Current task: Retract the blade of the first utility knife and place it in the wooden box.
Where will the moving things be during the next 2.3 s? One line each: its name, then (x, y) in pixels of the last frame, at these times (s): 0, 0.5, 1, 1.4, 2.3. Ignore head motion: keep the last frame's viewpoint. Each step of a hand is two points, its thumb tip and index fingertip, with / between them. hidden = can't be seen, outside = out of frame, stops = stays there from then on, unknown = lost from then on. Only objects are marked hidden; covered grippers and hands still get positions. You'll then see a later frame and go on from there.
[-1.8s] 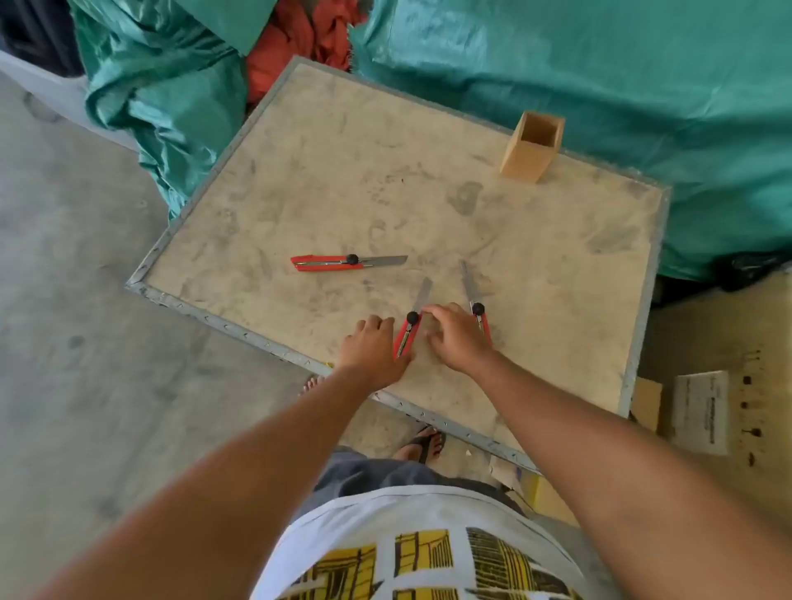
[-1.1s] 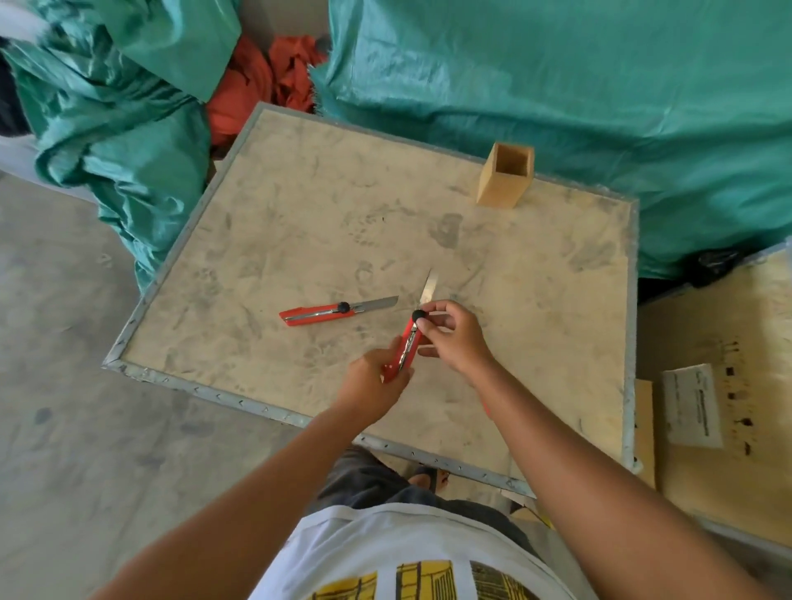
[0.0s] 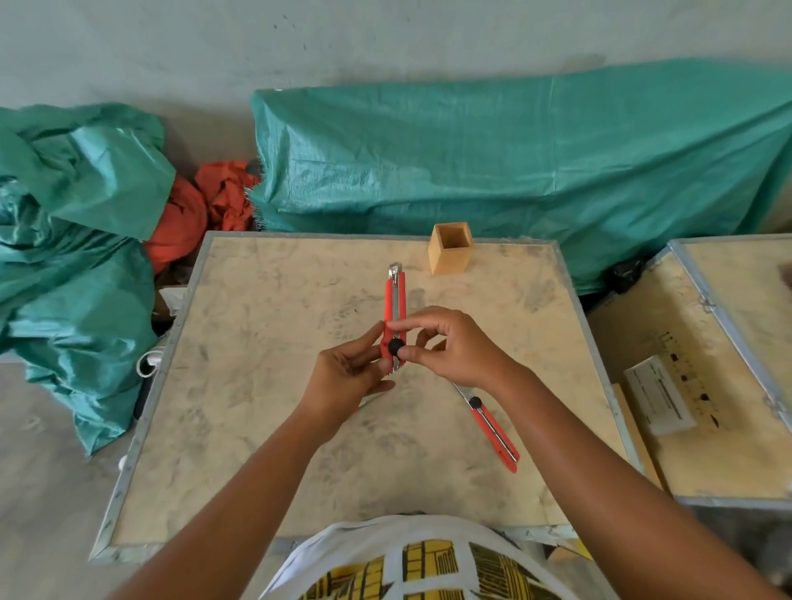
red utility knife: (395, 318) (396, 302) (408, 291) (468, 236) (461, 228)
left hand: (389, 366)/(387, 324) (390, 353)/(387, 312) (400, 340)/(399, 303) (456, 276)/(460, 244) (449, 254)/(434, 220)
right hand: (399, 353)/(389, 328) (394, 339)/(394, 323) (406, 318)/(409, 304) (468, 249)/(464, 231) (469, 233)/(464, 222)

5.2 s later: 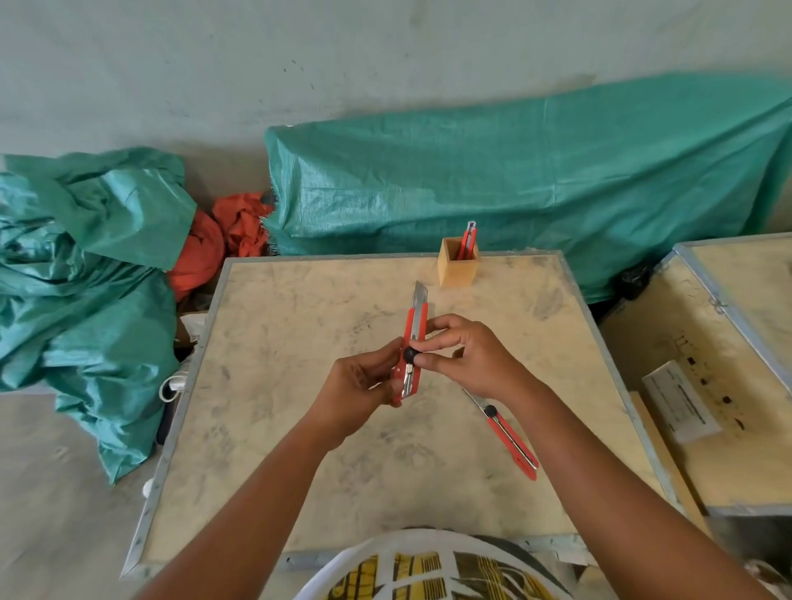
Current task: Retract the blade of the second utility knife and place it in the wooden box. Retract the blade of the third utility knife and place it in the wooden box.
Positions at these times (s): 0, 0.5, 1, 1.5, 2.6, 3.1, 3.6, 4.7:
red utility knife: (412, 345) (468, 337) (509, 328) (519, 287) (456, 240) (471, 245) stops
left hand: (398, 385)/(405, 342) (471, 391)/(470, 339) (527, 382)/(514, 330) (532, 327)/(526, 281) (460, 264)/(444, 240) (462, 273)/(440, 250) (492, 360)/(461, 337) (514, 447)/(508, 432)
right hand: (416, 360)/(408, 344) (479, 375)/(475, 357) (530, 370)/(528, 348) (540, 280)/(530, 271) (469, 235)/(460, 228) (487, 253)/(480, 239) (509, 348)/(499, 340) (501, 413)/(492, 405)

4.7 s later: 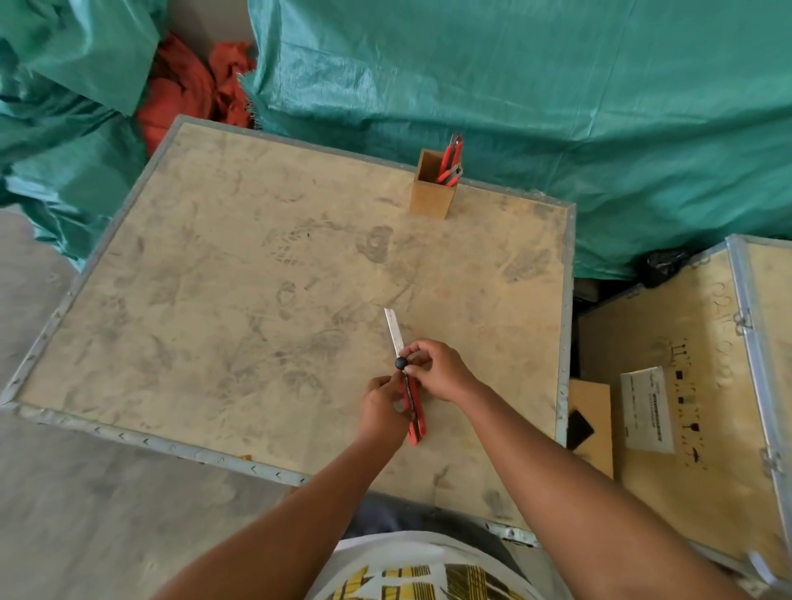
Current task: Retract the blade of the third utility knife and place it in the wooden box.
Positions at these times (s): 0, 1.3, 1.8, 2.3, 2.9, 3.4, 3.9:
red utility knife: (410, 396) (392, 308) (398, 307) (404, 306) (407, 298) (420, 276) (448, 189)
left hand: (405, 408)/(408, 391) (375, 337)/(387, 290) (376, 343)/(395, 298) (382, 342)/(400, 296) (387, 330)/(405, 282) (402, 304)/(419, 256) (429, 204)/(449, 163)
right hand: (409, 370)/(403, 359) (399, 323)/(389, 303) (398, 350)/(390, 331) (395, 357)/(397, 336) (399, 345)/(399, 309) (424, 292)/(424, 272) (464, 181)/(459, 154)

